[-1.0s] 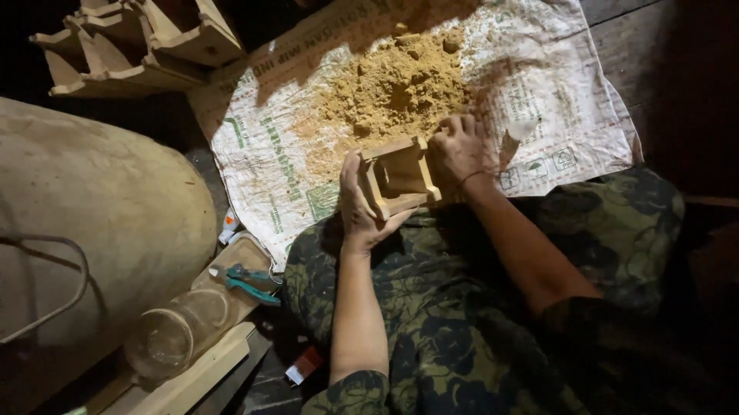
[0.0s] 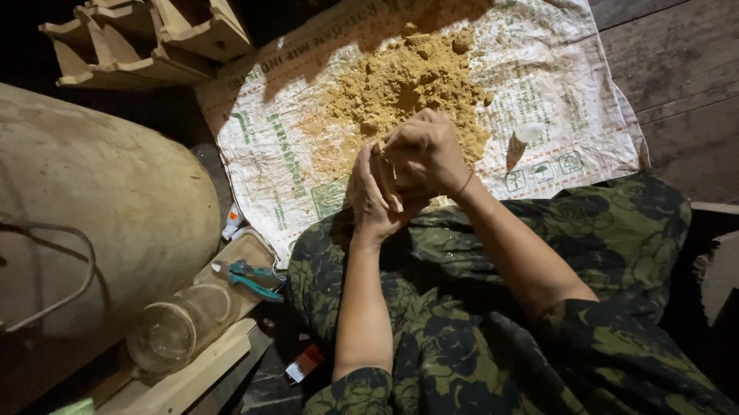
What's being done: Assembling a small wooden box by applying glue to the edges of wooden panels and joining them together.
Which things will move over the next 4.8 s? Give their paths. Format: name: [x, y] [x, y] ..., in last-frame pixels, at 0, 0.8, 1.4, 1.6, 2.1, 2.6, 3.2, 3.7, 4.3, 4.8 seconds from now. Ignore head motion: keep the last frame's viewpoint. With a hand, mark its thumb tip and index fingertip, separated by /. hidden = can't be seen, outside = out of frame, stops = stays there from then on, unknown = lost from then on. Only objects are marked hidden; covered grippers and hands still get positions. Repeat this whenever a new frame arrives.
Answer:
small wooden box: [395, 175] [385, 170] [401, 166] [399, 166] [398, 165] [398, 166] [399, 165] [400, 166] [403, 158] [402, 159]
left hand: [430, 199]/[369, 143] [417, 200]/[357, 143] [419, 200]/[354, 141] [418, 199]/[353, 142] [418, 198]/[353, 141] [418, 199]/[351, 142] [418, 200]/[352, 142] [417, 200]/[355, 145] [415, 184]/[359, 145] [416, 189]/[355, 143]
right hand: [388, 152]/[392, 155] [375, 146]/[380, 136] [421, 110]/[421, 107] [445, 149]/[448, 146] [450, 162]/[454, 160] [441, 185]/[445, 181] [434, 179]/[436, 177] [458, 149]/[456, 147] [406, 191]/[405, 192] [407, 192]/[397, 197]

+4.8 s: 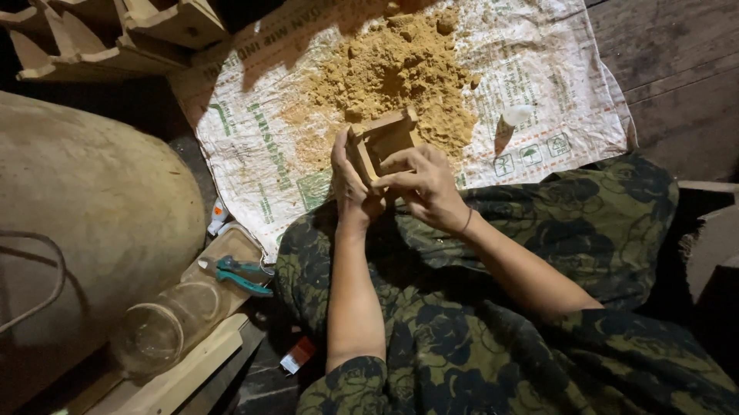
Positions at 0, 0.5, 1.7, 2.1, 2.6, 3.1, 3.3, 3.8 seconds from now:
small white glue bottle: [514, 118] [514, 118] [467, 172] [460, 180] [455, 184] stops
right hand: [391, 181]/[382, 187] [401, 189]/[381, 204] [460, 178]/[464, 162] [462, 180]/[457, 170] [458, 185]/[453, 175] [453, 184]/[449, 177] [455, 188]/[448, 177] [458, 187]/[448, 180]

